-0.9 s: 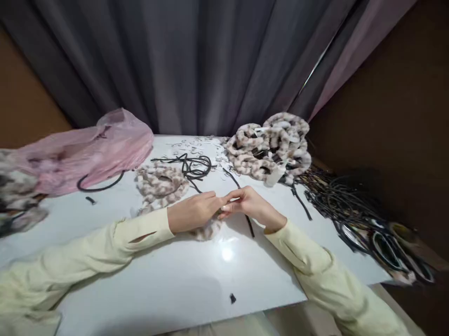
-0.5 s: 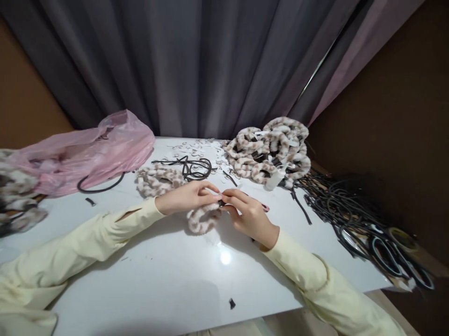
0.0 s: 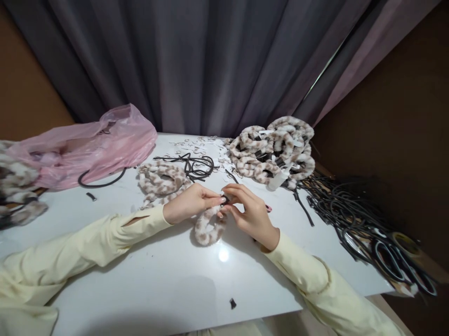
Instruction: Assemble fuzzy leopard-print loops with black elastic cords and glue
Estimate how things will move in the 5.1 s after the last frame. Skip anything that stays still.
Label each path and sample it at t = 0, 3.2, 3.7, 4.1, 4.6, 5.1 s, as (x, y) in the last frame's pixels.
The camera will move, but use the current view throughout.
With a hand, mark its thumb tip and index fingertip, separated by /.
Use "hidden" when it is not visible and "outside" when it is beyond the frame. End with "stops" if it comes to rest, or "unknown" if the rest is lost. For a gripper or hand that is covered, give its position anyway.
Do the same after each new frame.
fuzzy leopard-print loop: (209, 225) (210, 221) (210, 226) (209, 229) (208, 232) (215, 217)
right hand: (228, 202)/(222, 194) (228, 205)/(222, 199) (227, 207)/(222, 199) (227, 210)/(220, 202) (221, 214)/(217, 207) (225, 201)/(229, 203)

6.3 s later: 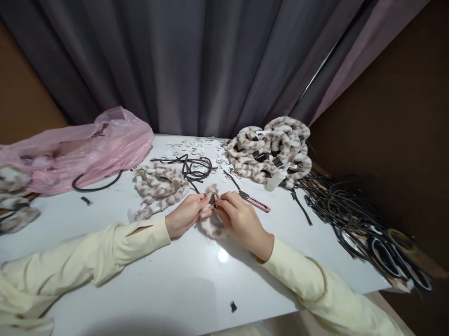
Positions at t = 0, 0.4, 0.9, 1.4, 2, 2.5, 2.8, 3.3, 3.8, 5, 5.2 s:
small translucent glue bottle: (275, 179) (275, 179) (275, 179) (276, 180) (256, 207) (249, 205) (248, 204) (247, 204) (246, 202) stops
left hand: (217, 195)/(210, 206) (220, 196)/(212, 212) (224, 196)/(219, 207) stops
right hand: (220, 208)/(214, 209) (226, 205)/(220, 211) (225, 202)/(220, 207) (271, 181)/(275, 183) (261, 214)/(255, 207) (258, 210)/(247, 205) (259, 209)/(247, 207) (260, 208)/(247, 208) (259, 207)/(247, 209) (256, 209)/(248, 207) (255, 209)/(247, 207)

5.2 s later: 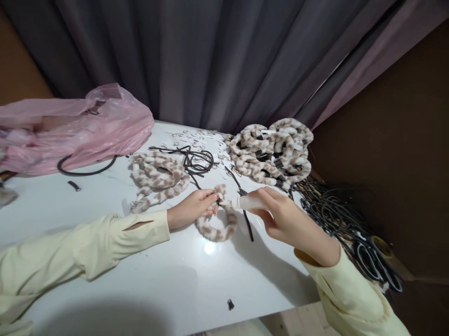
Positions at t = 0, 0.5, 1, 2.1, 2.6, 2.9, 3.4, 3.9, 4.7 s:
fuzzy leopard-print loop: (216, 217) (217, 217) (216, 218) (215, 217) (218, 203) (218, 204) (217, 203) (215, 203) (216, 210)
small translucent glue bottle: (252, 202) (264, 198) (284, 185) (279, 183) stops
pink thread snips: (243, 193) (243, 193) (243, 193) (253, 187) (243, 194) (240, 195) (237, 195) (235, 198) (232, 201)
left hand: (227, 195)/(221, 203) (228, 193)/(223, 202) (226, 194)/(224, 203) (223, 190)/(224, 201) (220, 176)/(225, 183) (221, 176)/(226, 184) (223, 177)/(226, 188) (220, 179)/(223, 194) (219, 185)/(216, 193)
right hand: (259, 209)/(251, 207) (270, 204)/(263, 196) (278, 184)/(281, 181) (253, 188)/(250, 195) (237, 200)/(241, 205) (234, 199)/(236, 206) (232, 201)/(234, 208) (229, 203)/(236, 210) (228, 206)/(228, 209)

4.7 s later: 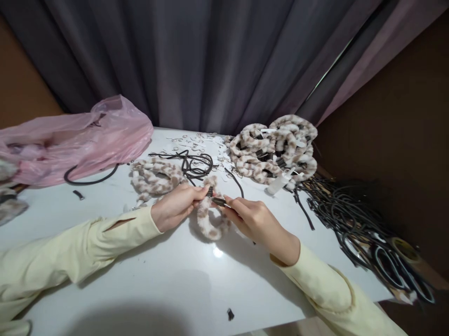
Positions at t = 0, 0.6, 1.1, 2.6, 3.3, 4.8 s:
fuzzy leopard-print loop: (213, 214) (216, 203) (215, 199) (215, 209) (218, 227) (224, 235)
left hand: (216, 188)/(212, 197) (222, 181)/(226, 194) (217, 179)/(218, 191) (221, 183)/(222, 197) (219, 213)/(223, 207) (218, 230)/(227, 222)
right hand: (225, 209)/(226, 212) (223, 204)/(230, 215) (220, 200)/(226, 211) (231, 206)/(241, 215) (227, 220)/(226, 199) (229, 219)/(228, 241)

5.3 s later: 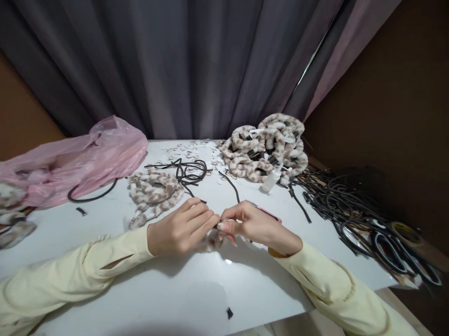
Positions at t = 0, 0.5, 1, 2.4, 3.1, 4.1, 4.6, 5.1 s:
fuzzy leopard-print loop: (211, 240) (212, 221) (213, 222) (197, 206) (196, 206) (192, 210) (193, 210) (198, 215)
black elastic cord: (237, 197) (237, 197) (237, 197) (277, 222) (204, 215) (206, 217) (209, 217) (209, 208)
left hand: (214, 231)/(220, 223) (209, 218)/(219, 217) (208, 214)/(220, 201) (203, 219)/(196, 220) (205, 218)/(207, 217) (206, 223)/(203, 216) (203, 225)/(198, 229) (203, 219)/(207, 216)
right hand: (216, 226)/(233, 242) (222, 217)/(221, 228) (222, 207)/(227, 216) (257, 183)/(258, 186) (213, 212)/(208, 216) (217, 214)/(206, 218) (216, 211)/(210, 212) (217, 204)/(204, 200)

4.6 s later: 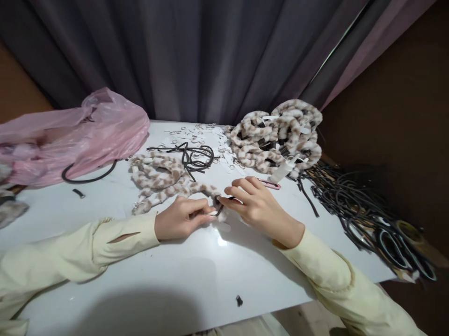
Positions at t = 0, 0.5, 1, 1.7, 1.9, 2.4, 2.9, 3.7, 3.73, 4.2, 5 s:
fuzzy leopard-print loop: (201, 199) (209, 204) (199, 205) (211, 202) (209, 203) (205, 208) (206, 213) (216, 224) (216, 224) (216, 211) (222, 207)
black elastic cord: (220, 207) (221, 198) (240, 188) (219, 204) (222, 206) (236, 228) (222, 211) (229, 207) (229, 207) (230, 197) (234, 192)
left hand: (212, 215)/(207, 219) (214, 209)/(217, 206) (208, 187)/(209, 192) (211, 205)/(213, 207) (213, 216)/(218, 219) (213, 229)/(228, 226) (215, 238)/(227, 241) (211, 224)/(229, 224) (211, 224)/(229, 223) (220, 224)/(224, 222) (220, 194)/(217, 207)
right hand: (228, 202)/(220, 202) (230, 195)/(216, 189) (212, 206)/(207, 210) (222, 212)/(223, 223) (230, 207)/(221, 209) (230, 205)/(217, 209) (225, 208)/(208, 205) (222, 224)/(221, 226) (221, 224)/(220, 225) (222, 215)/(223, 215) (226, 206)/(225, 202)

